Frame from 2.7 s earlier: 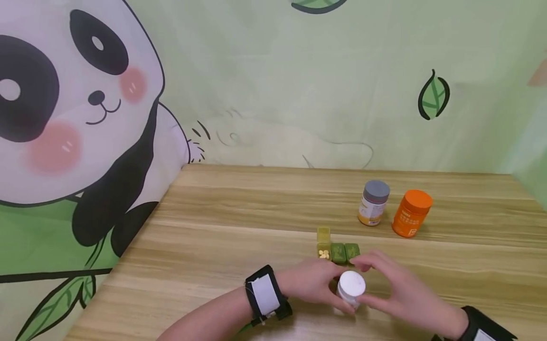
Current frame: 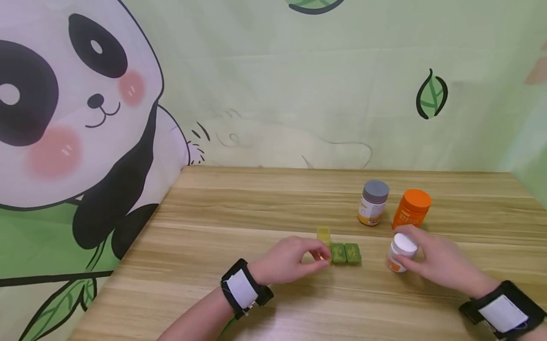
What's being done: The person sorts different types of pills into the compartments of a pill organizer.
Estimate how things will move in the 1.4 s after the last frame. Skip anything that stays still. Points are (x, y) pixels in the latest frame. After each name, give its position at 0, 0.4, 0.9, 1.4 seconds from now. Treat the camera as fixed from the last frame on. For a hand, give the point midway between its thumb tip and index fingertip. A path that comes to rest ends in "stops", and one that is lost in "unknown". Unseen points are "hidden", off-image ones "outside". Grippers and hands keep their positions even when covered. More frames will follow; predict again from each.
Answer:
small white pill bottle: (402, 253) (398, 242) (400, 238) (400, 238)
left hand: (322, 255) (322, 254) (316, 227) (319, 230)
right hand: (381, 240) (378, 229) (333, 245) (329, 247)

